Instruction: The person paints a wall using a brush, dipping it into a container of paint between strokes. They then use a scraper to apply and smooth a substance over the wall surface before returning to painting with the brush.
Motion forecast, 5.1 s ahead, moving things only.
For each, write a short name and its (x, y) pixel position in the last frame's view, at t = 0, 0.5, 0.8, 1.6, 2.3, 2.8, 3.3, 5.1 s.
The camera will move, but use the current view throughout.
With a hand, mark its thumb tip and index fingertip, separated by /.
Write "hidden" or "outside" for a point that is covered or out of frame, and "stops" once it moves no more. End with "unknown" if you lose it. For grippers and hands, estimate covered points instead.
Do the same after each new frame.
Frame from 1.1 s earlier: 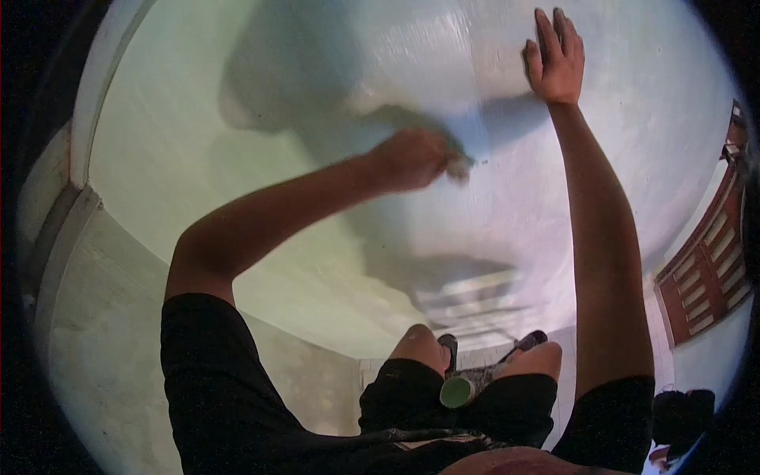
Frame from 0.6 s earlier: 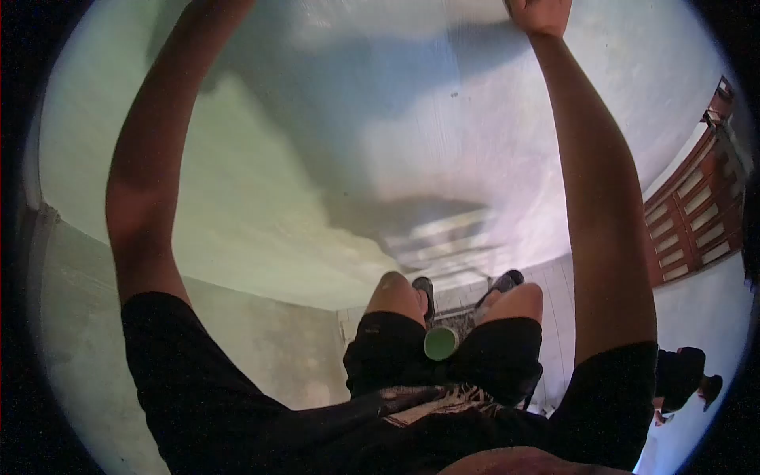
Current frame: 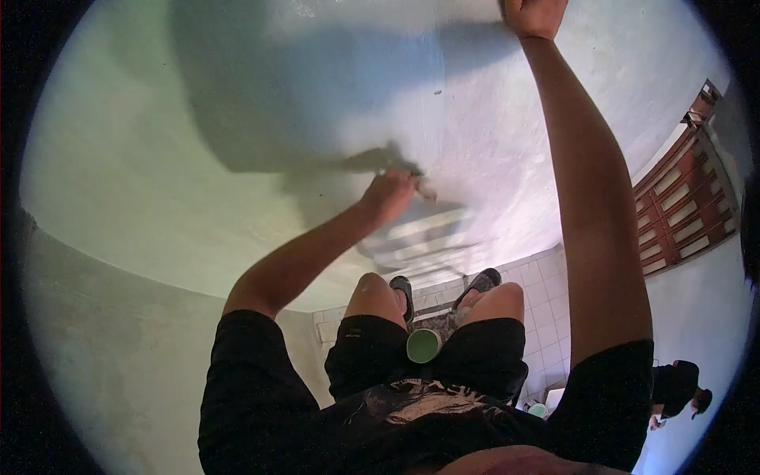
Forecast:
wooden-handled paintbrush: (419, 183) (426, 149) (433, 177) (405, 285) (425, 291) (396, 124) (416, 249) (473, 279)
left hand: (410, 192)/(417, 182) (408, 158)/(427, 138) (425, 185)/(428, 178) (398, 301)/(399, 284) (422, 310)/(420, 291) (411, 300)/(408, 285) (351, 330)/(337, 317) (421, 336)/(431, 299)
right hand: outside outside outside (463, 254)/(459, 246) (423, 302)/(425, 296) (415, 153)/(402, 129) (428, 261)/(413, 249) (486, 285)/(480, 276)

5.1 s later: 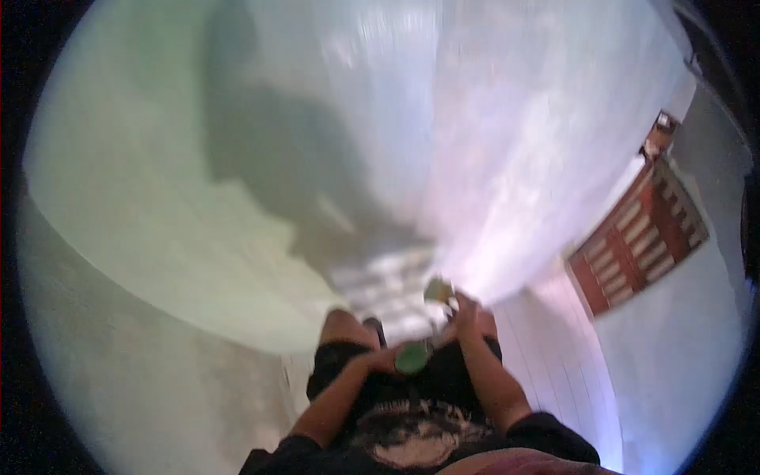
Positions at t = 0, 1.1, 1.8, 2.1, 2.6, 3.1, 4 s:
wooden-handled paintbrush: (449, 296) (440, 295) (434, 293) (435, 293) (440, 293) (444, 281) (405, 328)
plastic cup of green paint: (412, 357) (407, 349) (404, 351) (409, 347) (396, 322) (393, 323) (401, 333)
left hand: (406, 343)/(414, 307) (397, 365)/(411, 334) (401, 374)/(414, 337) (406, 368)/(413, 334) (396, 347)/(396, 311) (397, 342)/(388, 307) (401, 352)/(401, 318)
right hand: (462, 300)/(455, 294) (451, 296)/(452, 290) (447, 295)/(445, 288) (448, 292)/(447, 288) (458, 290)/(449, 292) (455, 287)/(454, 280) (413, 333)/(405, 325)

